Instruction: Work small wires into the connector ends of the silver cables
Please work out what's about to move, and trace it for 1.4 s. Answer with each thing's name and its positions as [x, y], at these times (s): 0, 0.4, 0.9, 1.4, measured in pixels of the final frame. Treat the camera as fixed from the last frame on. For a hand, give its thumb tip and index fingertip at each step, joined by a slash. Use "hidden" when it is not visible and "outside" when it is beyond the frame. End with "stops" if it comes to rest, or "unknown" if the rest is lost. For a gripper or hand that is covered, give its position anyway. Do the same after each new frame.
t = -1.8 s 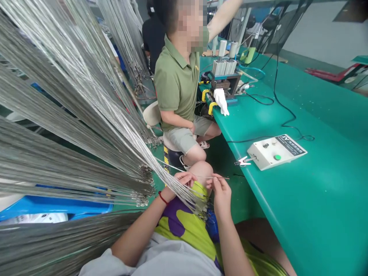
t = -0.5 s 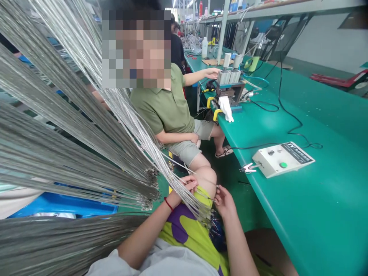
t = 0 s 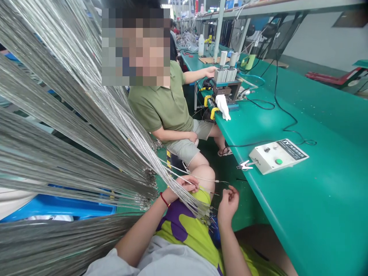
right hand: [225, 187]/[227, 186] [216, 192]/[219, 184] [202, 201]/[197, 201] [201, 206]/[199, 196]

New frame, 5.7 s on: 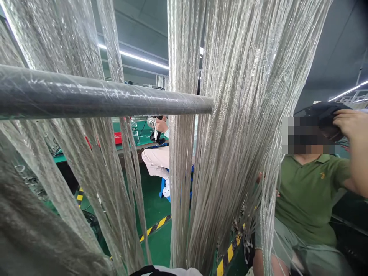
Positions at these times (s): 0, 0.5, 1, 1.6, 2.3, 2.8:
right hand: [338, 108]/[342, 114] [333, 102]/[341, 111] outside outside outside outside

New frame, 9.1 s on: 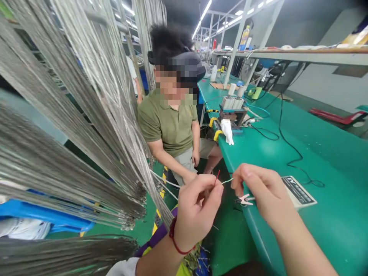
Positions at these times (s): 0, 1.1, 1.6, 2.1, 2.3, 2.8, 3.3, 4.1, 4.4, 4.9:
silver cable with thin wire ends: [170, 183] [170, 183] [170, 183] [170, 183] [170, 183] [170, 183] [170, 183] [170, 183] [170, 183] [178, 180]
silver cable with red and white wires: [219, 183] [216, 194] [217, 194] [215, 198] [210, 197] [208, 205] [208, 206] [206, 207] [214, 213] [190, 211]
left hand: [220, 185]/[221, 192] [215, 200]/[218, 195] [216, 201]/[217, 190] [215, 204]/[218, 192] [210, 200]/[215, 191] [209, 207]/[212, 203] [210, 234]/[215, 218] [209, 210]/[213, 210] [212, 211]/[220, 212] unknown
right hand: [236, 166]/[237, 195] [227, 182]/[230, 202] [217, 191]/[225, 209] [221, 206]/[216, 204] [217, 208]/[211, 203] [209, 218]/[213, 210] [205, 225]/[206, 206] [216, 224]/[216, 218] [224, 229]/[222, 220] unknown

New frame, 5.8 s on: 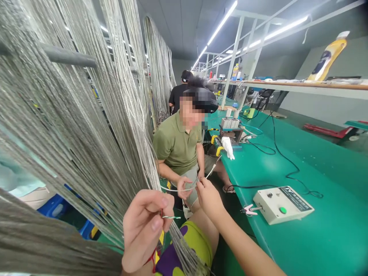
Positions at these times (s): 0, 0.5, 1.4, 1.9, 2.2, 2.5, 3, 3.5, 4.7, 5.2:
silver cable with thin wire ends: [201, 182] [186, 152] stops
silver cable with red and white wires: [163, 217] [188, 207] [215, 195] [216, 203] [219, 219] [220, 219] [215, 211] [216, 212] [219, 225] [212, 219]
right hand: [200, 191]/[196, 189] [204, 189]/[198, 178] [214, 198]/[214, 206] [211, 209]/[211, 209] [221, 230]/[215, 223] [223, 229]/[217, 224] [212, 223]/[210, 219] [214, 225]/[209, 220] [226, 247]/[218, 238] [217, 244]/[212, 232]

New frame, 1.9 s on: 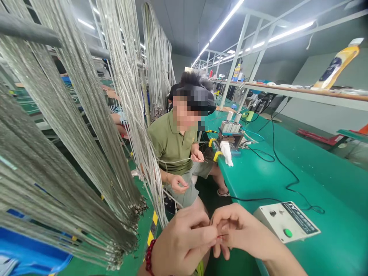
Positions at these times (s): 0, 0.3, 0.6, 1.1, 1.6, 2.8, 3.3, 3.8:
silver cable with red and white wires: [219, 235] [222, 256] [222, 256] [216, 243] [217, 244] [221, 265] [213, 256] [212, 219]
left hand: [210, 236]/[214, 245] [225, 257]/[214, 264] [229, 262]/[220, 266] [215, 244]/[217, 250] [214, 246]/[218, 252] [226, 268]/outside [218, 259]/[212, 269] [211, 221]/[210, 225]
right hand: [212, 245]/[212, 240] [223, 269]/[215, 257] [226, 267]/[217, 260] [213, 263]/[209, 251] [215, 265]/[208, 253] outside outside/[211, 269] [220, 228]/[230, 232]

